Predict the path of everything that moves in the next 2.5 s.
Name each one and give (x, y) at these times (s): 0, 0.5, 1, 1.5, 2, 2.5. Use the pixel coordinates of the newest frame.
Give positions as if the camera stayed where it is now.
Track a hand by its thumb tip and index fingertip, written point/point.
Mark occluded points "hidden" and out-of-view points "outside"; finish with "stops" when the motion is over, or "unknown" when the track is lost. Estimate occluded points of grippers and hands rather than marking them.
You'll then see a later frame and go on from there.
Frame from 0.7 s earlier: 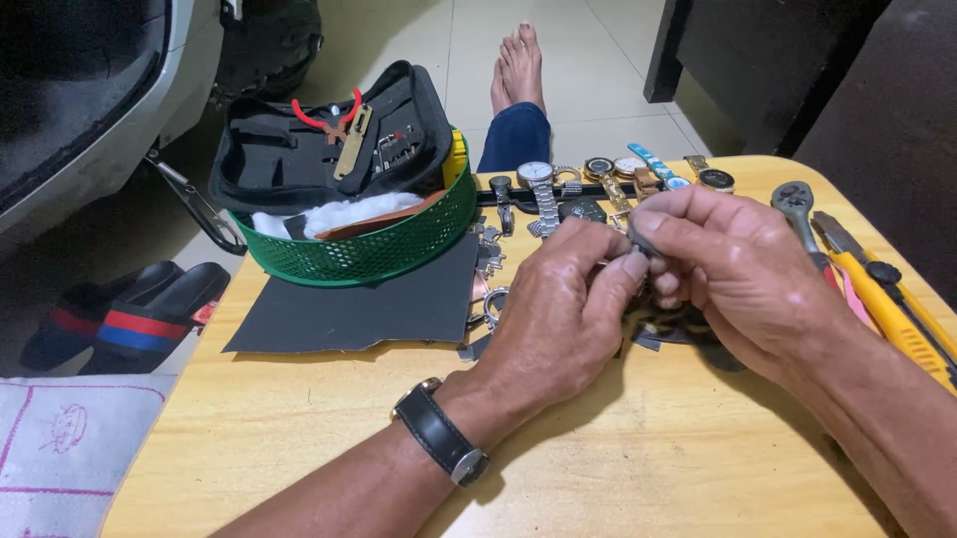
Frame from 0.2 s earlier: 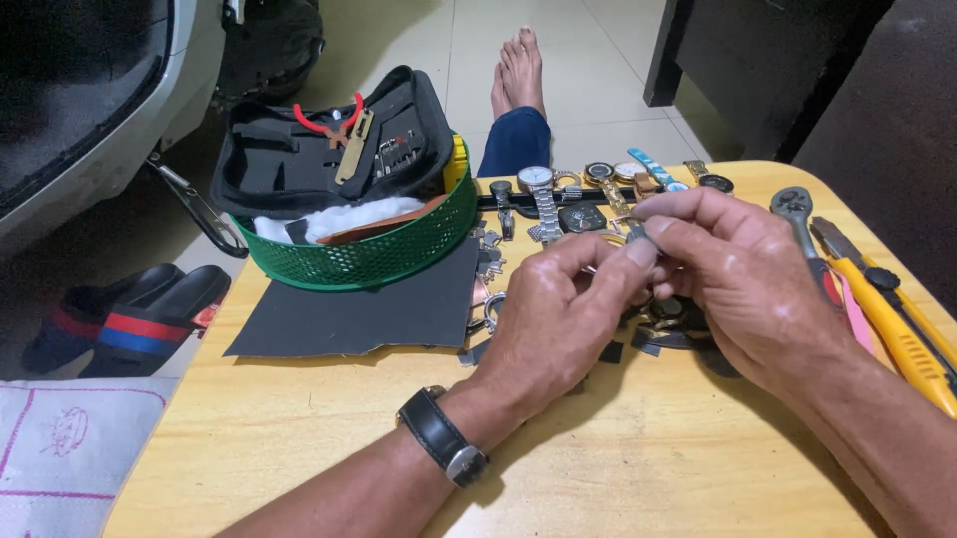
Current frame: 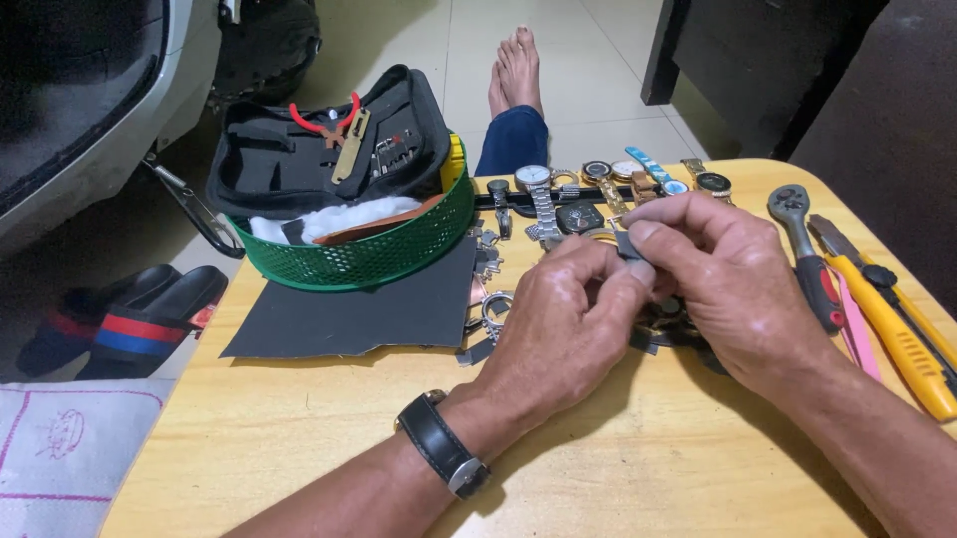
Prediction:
silver square watch case: hidden (629, 252) (619, 256) (591, 266) (597, 251) (591, 242)
small gray sandpaper piece: (628, 244) (647, 229) (665, 209) (609, 242) (619, 245) (684, 212)
left hand: (637, 274)/(630, 319) (623, 274)/(640, 284) (619, 257)/(626, 255) (603, 250)/(610, 227) (580, 228)/(577, 197) (578, 234)/(587, 202)
right hand: (642, 237)/(625, 224) (655, 227)/(646, 210) (680, 206)/(667, 190) (627, 261)/(614, 239) (638, 247)/(635, 268) (700, 209)/(691, 214)

